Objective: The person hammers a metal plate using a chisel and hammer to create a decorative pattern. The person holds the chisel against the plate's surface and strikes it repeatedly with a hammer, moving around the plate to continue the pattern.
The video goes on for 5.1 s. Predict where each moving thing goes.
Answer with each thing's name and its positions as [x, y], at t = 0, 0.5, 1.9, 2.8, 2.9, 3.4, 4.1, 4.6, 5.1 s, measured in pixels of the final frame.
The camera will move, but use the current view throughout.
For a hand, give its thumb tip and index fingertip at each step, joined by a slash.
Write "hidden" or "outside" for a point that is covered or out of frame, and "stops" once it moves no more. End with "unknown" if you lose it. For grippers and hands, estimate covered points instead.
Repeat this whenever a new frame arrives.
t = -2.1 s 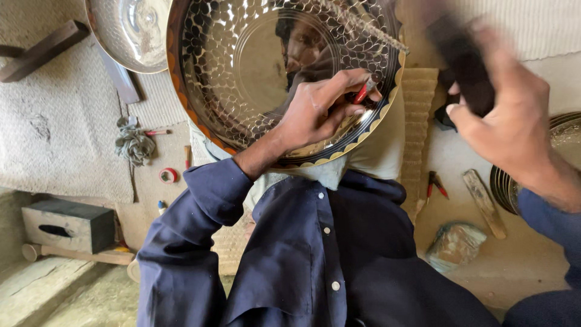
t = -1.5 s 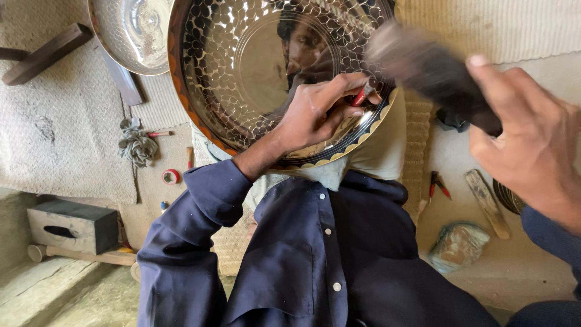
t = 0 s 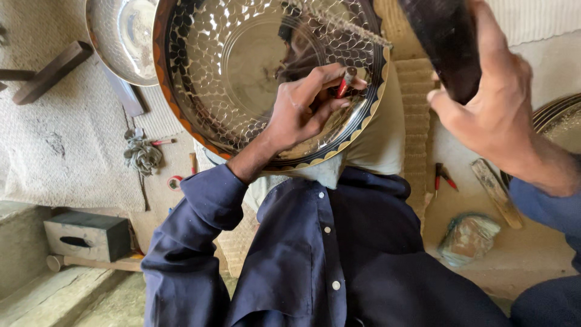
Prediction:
dark wooden mallet: [445, 44] [432, 57] [462, 54] [429, 69] [414, 79] [415, 69] [406, 59] [393, 55] [469, 50]
small red chisel: [345, 84] [348, 83] [349, 87] [350, 89] [346, 89] [328, 86] [330, 89] stops
left hand: [345, 103]/[346, 70] [347, 101]/[349, 67] [342, 106]/[348, 70] [342, 105]/[350, 71] [344, 105]/[348, 69] [334, 104]/[327, 72] [332, 103]/[331, 74] stops
right hand: [440, 89]/[432, 32] [440, 91]/[450, 29] [442, 97]/[467, 28] [457, 107]/[470, 49] [459, 110]/[448, 61] [456, 97]/[441, 51] [435, 86]/[432, 44] [426, 87]/[428, 62] [428, 85]/[442, 30]

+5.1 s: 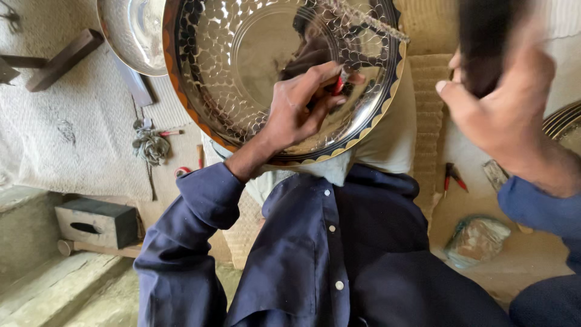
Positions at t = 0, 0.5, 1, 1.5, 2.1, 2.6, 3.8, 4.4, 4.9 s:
dark wooden mallet: [484, 44] [447, 50] [463, 82] [472, 111] [507, 155] [426, 99] [407, 66] [445, 69] [495, 64]
small red chisel: [340, 83] [339, 86] [297, 60] [346, 90] [346, 101] [349, 102] [346, 92] [347, 93] [352, 90]
large patterned metal plate: [283, 56] [283, 59] [285, 68] [281, 69] [277, 76] [278, 72] [281, 69] [284, 69] [290, 63]
left hand: [339, 101]/[339, 69] [336, 103]/[335, 71] [309, 71]/[302, 44] [346, 107]/[354, 69] [346, 115]/[357, 83] [345, 119]/[355, 85] [345, 108]/[352, 73] stops
right hand: [439, 80]/[456, 22] [440, 91]/[449, 27] [431, 114]/[475, 71] [406, 147]/[444, 124] [460, 160]/[544, 143] [459, 138]/[462, 92] [439, 106]/[431, 55] [429, 97]/[443, 57] [440, 95]/[465, 51]

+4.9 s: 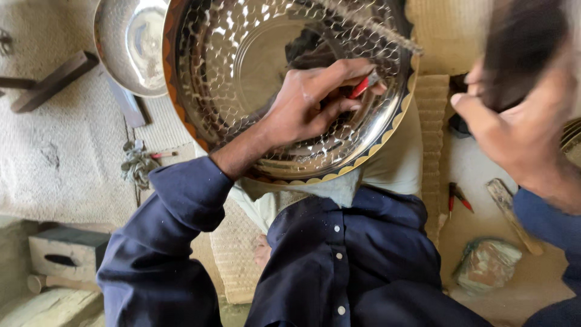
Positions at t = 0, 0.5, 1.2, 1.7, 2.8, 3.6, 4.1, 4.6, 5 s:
dark wooden mallet: [522, 53] [525, 51] [518, 132] hidden [456, 80] [507, 92] [457, 70] [449, 25] [410, 22]
small red chisel: [363, 85] [359, 87] [119, 85] hidden [144, 142] [328, 120] [333, 123] stops
large patterned metal plate: [290, 71] [296, 72] [305, 80] [305, 80] [305, 80] [317, 78] [313, 82] stops
left hand: [353, 105]/[363, 66] [352, 106]/[365, 65] [165, 93]/[111, 79] [171, 102]/[149, 95] [161, 140]/[135, 138] [345, 135]/[320, 103] [347, 138]/[325, 106] stops
right hand: [459, 91]/[489, 40] [472, 99]/[488, 79] [424, 140]/[505, 109] [367, 122]/[374, 106] [392, 142]/[425, 107] [459, 165]/[490, 134] [460, 142]/[481, 78] [458, 93]/outside [461, 84]/[415, 6]

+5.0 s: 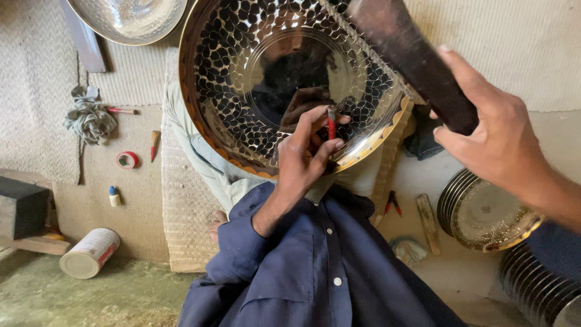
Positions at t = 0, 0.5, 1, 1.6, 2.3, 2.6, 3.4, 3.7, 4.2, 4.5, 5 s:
dark wooden mallet: [419, 65] [409, 63] [398, 109] [396, 96] [401, 98] [406, 82] [408, 116] [403, 98] [411, 109] [415, 112] [451, 77]
small red chisel: [331, 124] [333, 123] [334, 127] [335, 125] [336, 125] [337, 124] [336, 129] [334, 125] [339, 122] [338, 123] [343, 120]
large patterned metal plate: [296, 73] [297, 73] [296, 78] [297, 76] [297, 76] [297, 76] [298, 79] [295, 75] [277, 73] [270, 71] [269, 73]
left hand: [339, 141]/[328, 109] [340, 142]/[330, 109] [340, 141]/[332, 108] [341, 141]/[333, 106] [340, 141]/[335, 108] [340, 138]/[336, 105] [338, 141]/[333, 108] [337, 138]/[330, 111] [345, 137]/[339, 105] [345, 137]/[339, 112] [350, 136]/[346, 104]
right hand: [439, 125]/[431, 56] [442, 125]/[413, 60] [433, 132]/[400, 77] [439, 128]/[410, 67] [442, 130]/[414, 72] [437, 127]/[427, 58] [448, 137]/[416, 85] [445, 134]/[414, 83] [450, 137]/[421, 87] [464, 133]/[420, 91] [459, 118]/[467, 70]

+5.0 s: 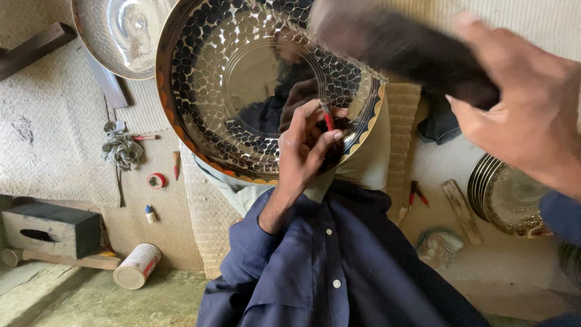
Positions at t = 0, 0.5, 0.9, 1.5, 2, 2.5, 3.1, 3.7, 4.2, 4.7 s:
dark wooden mallet: [418, 55] [399, 96] [394, 94] [410, 63] [391, 89] [404, 100] [420, 62] [408, 92] [435, 72] [410, 100]
left hand: [338, 131]/[327, 100] [338, 131]/[328, 100] [339, 131]/[329, 102] [340, 131]/[332, 99] [339, 133]/[332, 105] [341, 133]/[333, 101] [340, 137]/[333, 106] [343, 130]/[332, 97] [343, 132]/[339, 101] [341, 131]/[339, 102]
right hand: [440, 95]/[426, 45] [445, 112]/[407, 62] [444, 112]/[399, 68] [438, 112]/[408, 53] [439, 116]/[406, 70] [447, 120]/[421, 64] [445, 120]/[416, 70] [435, 127]/[432, 75] [452, 122]/[441, 83] [448, 115]/[418, 76]

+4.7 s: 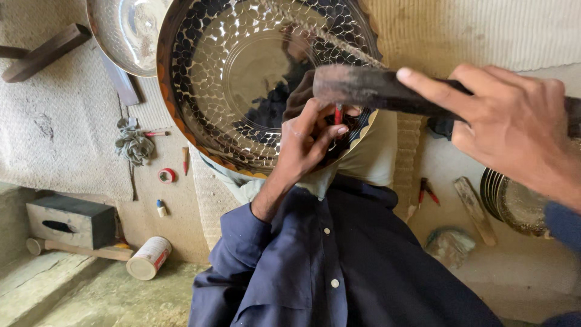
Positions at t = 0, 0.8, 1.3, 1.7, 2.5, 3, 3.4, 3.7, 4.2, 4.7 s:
dark wooden mallet: [413, 94] [445, 114] [520, 126] [468, 105] [431, 99] [446, 89] [516, 75] [468, 83] [459, 85] [474, 84]
small red chisel: [339, 114] [351, 108] [354, 115] [357, 117] [357, 114] [357, 113] stops
large patterned metal plate: [269, 73] [279, 80] [277, 83] stops
left hand: [342, 127]/[338, 97] [355, 127]/[351, 91] [356, 131]/[357, 99] [358, 132]/[360, 101] [359, 128]/[357, 96] [359, 128]/[356, 93] [357, 125]/[356, 91] stops
right hand: [453, 109]/[420, 67] [393, 144]/[425, 123] [468, 150]/[514, 128] [470, 135]/[483, 103] [458, 132]/[454, 79] [453, 131]/[458, 70] [482, 113]/[491, 101] [445, 119]/[453, 68] [436, 119]/[438, 61] [437, 119]/[451, 62]

